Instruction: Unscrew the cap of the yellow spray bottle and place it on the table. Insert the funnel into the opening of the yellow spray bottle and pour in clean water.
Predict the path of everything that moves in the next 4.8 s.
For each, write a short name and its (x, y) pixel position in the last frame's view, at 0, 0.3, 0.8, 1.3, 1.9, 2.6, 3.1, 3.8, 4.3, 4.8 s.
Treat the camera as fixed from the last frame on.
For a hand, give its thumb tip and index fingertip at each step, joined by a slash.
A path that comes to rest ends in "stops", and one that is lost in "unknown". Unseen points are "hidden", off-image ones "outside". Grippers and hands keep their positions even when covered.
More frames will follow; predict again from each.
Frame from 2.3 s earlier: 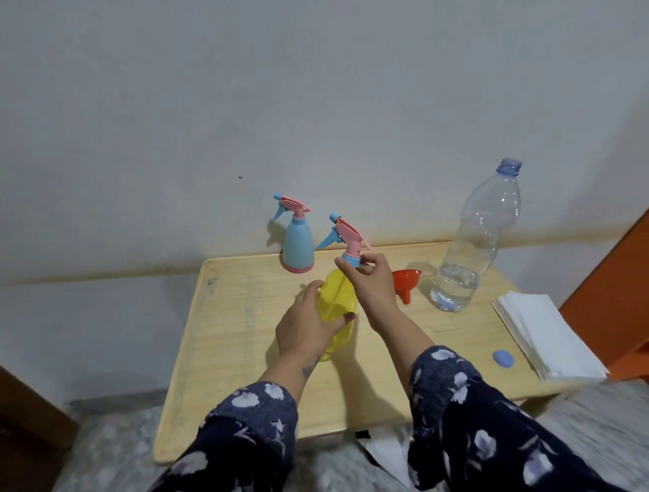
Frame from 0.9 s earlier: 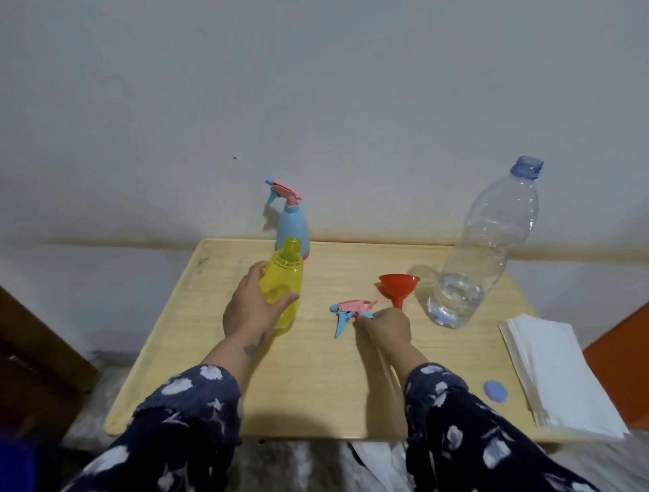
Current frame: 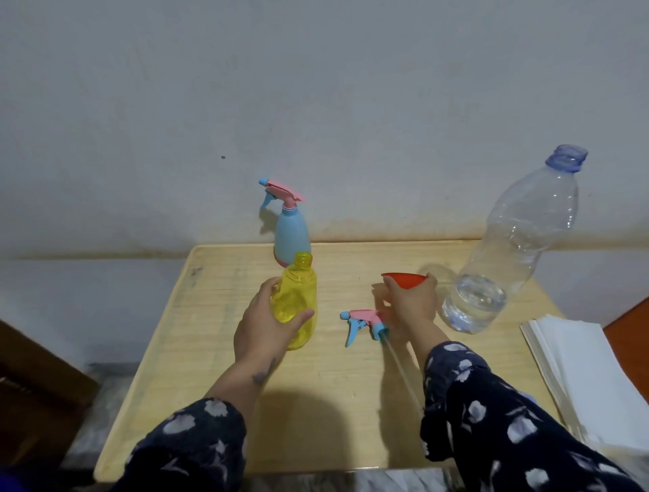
yellow spray bottle body: (296, 303) (311, 307) (317, 309) stops
red funnel: (406, 282) (357, 241) (330, 241) (320, 253) stops
clear plastic water bottle: (515, 243) (515, 243) (515, 243) (515, 243) (510, 243) (444, 243) (452, 298) (482, 277) (486, 273) (488, 268)
left hand: (312, 307)/(280, 277) (328, 312)/(298, 281) (335, 309)/(306, 279) (335, 313)/(307, 280) (338, 321)/(304, 287) (333, 319)/(306, 286) (333, 300)/(309, 278) stops
right hand: (386, 276)/(428, 274) (343, 232)/(380, 231) (310, 248)/(357, 223) (401, 304)/(435, 278) (461, 268)/(542, 245) (434, 295)/(479, 218) (462, 341)/(457, 247) (496, 305)/(459, 226) (504, 284)/(458, 214) (515, 277)/(461, 210)

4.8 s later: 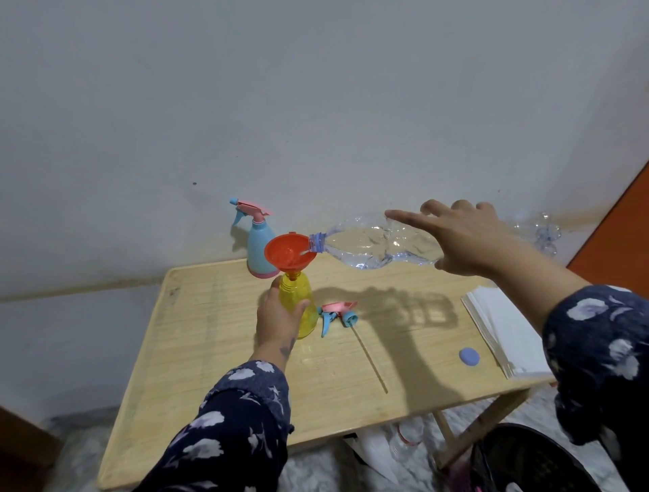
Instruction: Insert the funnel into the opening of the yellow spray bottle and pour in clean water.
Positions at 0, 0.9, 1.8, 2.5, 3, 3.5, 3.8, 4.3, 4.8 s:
red funnel: (291, 253) (291, 253) (291, 253) (291, 253) (291, 253) (292, 248) (290, 248) (291, 247) (328, 246)
clear plastic water bottle: (416, 241) (395, 261) (399, 218) stops
right hand: (438, 249)/(392, 202) (408, 284)/(382, 220) (373, 245)/(421, 207) (383, 276)/(414, 240) (272, 270)/(316, 225) (268, 263)/(306, 228) (268, 263)/(304, 227) (270, 260)/(306, 225) (311, 248)/(347, 232)

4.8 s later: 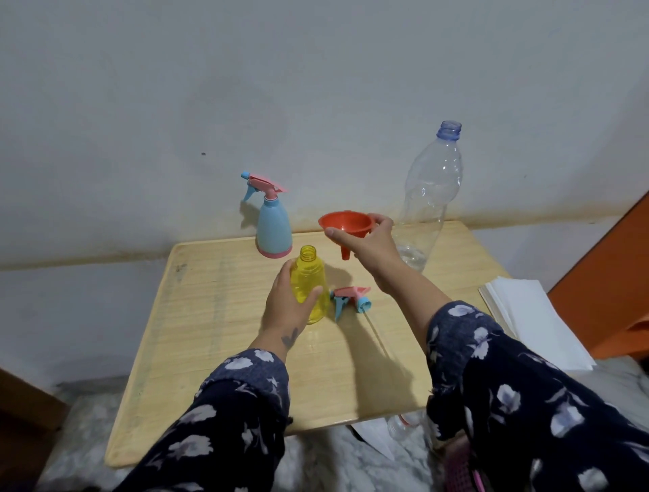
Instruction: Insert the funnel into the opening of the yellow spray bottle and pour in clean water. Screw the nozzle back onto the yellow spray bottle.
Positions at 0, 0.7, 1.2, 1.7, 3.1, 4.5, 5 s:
yellow spray bottle body: (309, 285) (308, 284) (308, 285) (283, 285) (317, 266) (329, 279) (324, 283)
pink and blue spray nozzle with tube: (351, 295) (351, 295) (347, 296) (336, 280) (320, 176) (334, 199) (331, 201)
red funnel: (346, 228) (406, 298) stops
left hand: (321, 285)/(296, 259) (320, 285)/(292, 258) (322, 286)/(293, 257) (297, 279)/(276, 251) (336, 253)/(309, 220) (350, 263)/(321, 234) (348, 267)/(318, 240)
right hand: (330, 231)/(367, 214) (383, 309)/(408, 285) (357, 291)/(362, 276) (346, 281)/(348, 275) (326, 181)/(341, 173) (330, 220)/(324, 181) (322, 226)/(318, 187)

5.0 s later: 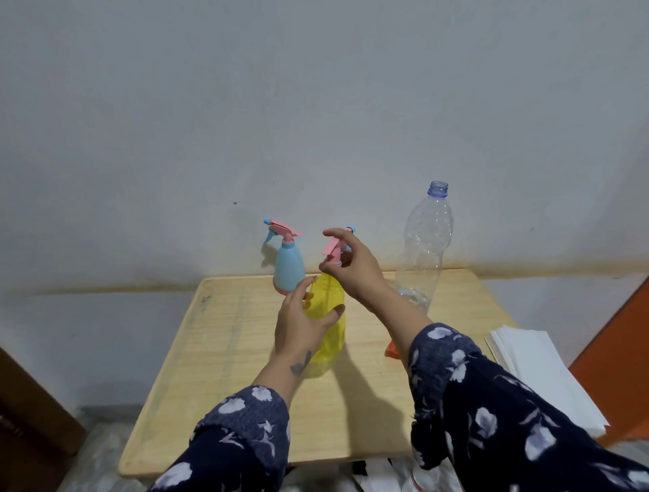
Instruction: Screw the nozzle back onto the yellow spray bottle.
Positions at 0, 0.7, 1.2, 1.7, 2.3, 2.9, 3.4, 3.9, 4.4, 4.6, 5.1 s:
yellow spray bottle body: (324, 317) (302, 318) (330, 368) outside outside outside (313, 340) (324, 285) (336, 266) stops
pink and blue spray nozzle with tube: (338, 246) (300, 249) (332, 283) (378, 453) outside (373, 415) (317, 261) (313, 223) (332, 221) stops
left hand: (346, 303)/(321, 278) (326, 319)/(292, 285) (313, 347)/(307, 328) (279, 437)/(286, 423) (274, 474)/(274, 454) (313, 443)/(314, 423) (326, 364)/(304, 311) (328, 296)/(314, 269) (335, 273)/(325, 255) (334, 271)/(325, 254) (331, 293)/(327, 275)
right hand: (324, 265)/(322, 233) (300, 267)/(297, 228) (325, 278)/(340, 258) (365, 423)/(362, 408) (343, 455)/(339, 438) (355, 382)/(354, 362) (307, 257)/(323, 237) (310, 277)/(336, 262) (333, 264)/(344, 250) (335, 262)/(343, 248) (341, 279)/(348, 263)

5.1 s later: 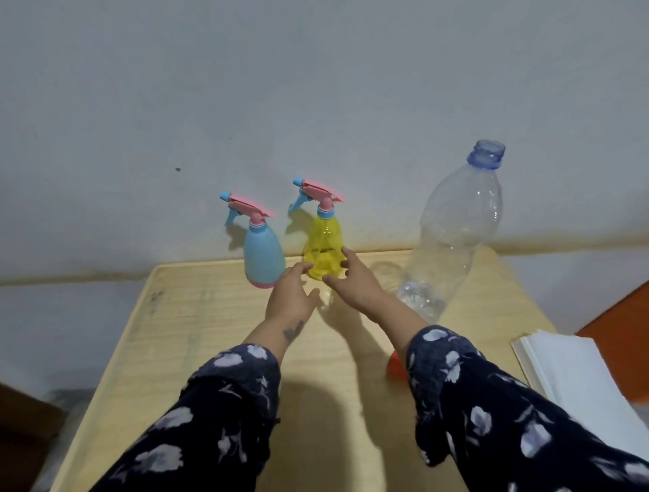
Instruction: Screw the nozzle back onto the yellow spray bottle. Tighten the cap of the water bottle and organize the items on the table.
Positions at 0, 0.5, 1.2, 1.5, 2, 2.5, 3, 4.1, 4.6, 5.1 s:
red funnel: (396, 367) (396, 367) (396, 367) (396, 367) (396, 367) (396, 367) (396, 367) (427, 361) (441, 358) (432, 289)
clear plastic water bottle: (451, 237) (451, 237) (440, 239) (441, 244) (445, 251) (443, 247) (445, 248) (441, 242) (512, 240) (559, 228)
blue bottle cap: (519, 438) (519, 438) (558, 290) (583, 194) (522, 145) (498, 146) (505, 146) (479, 150) (570, 143) (636, 126)
left hand: (316, 290)/(311, 264) (430, 284)/(396, 249) (488, 237)/(425, 195) (488, 238)/(421, 195) (489, 239)/(426, 197) (483, 238)/(421, 195) (484, 237)/(422, 196) (444, 364)/(414, 311) (429, 382)/(464, 333) (451, 309)/(425, 274)
right hand: (328, 275)/(338, 250) (463, 364)/(457, 340) (504, 340)/(501, 344) (543, 182)/(544, 176) (490, 141)/(481, 135) (477, 148)/(465, 130) (473, 143)/(475, 142) (425, 274)/(455, 220) (482, 263)/(533, 226) (524, 252)/(582, 216)

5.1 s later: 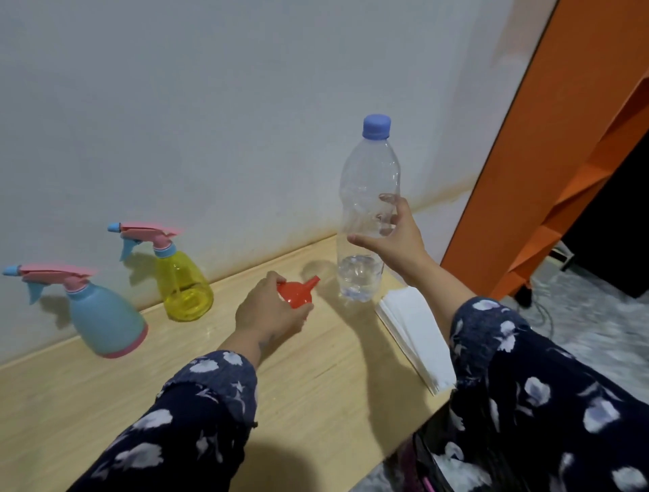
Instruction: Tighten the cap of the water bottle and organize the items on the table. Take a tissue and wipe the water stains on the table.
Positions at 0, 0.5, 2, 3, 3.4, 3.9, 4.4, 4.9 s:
red funnel: (296, 292) (302, 253) (300, 260) stops
clear plastic water bottle: (367, 211) (345, 181) (332, 186) stops
blue bottle cap: (376, 126) (348, 115) (338, 113) stops
white tissue: (420, 335) (420, 335) (417, 322) (437, 311) (477, 280) (407, 294) (333, 312) (226, 355)
left hand: (315, 305)/(287, 280) (315, 248)/(290, 248) (410, 348)/(406, 321) (445, 353)/(414, 318) (450, 357)/(413, 318) (398, 297)/(379, 253) (320, 317)/(315, 315) (156, 381)/(168, 380)
right hand: (348, 237)/(379, 197) (334, 203)/(352, 172) (421, 357)/(428, 341) (472, 324)/(464, 312) (518, 299)/(501, 270) (438, 275)/(418, 270) (360, 287)/(342, 298) (270, 327)/(246, 328)

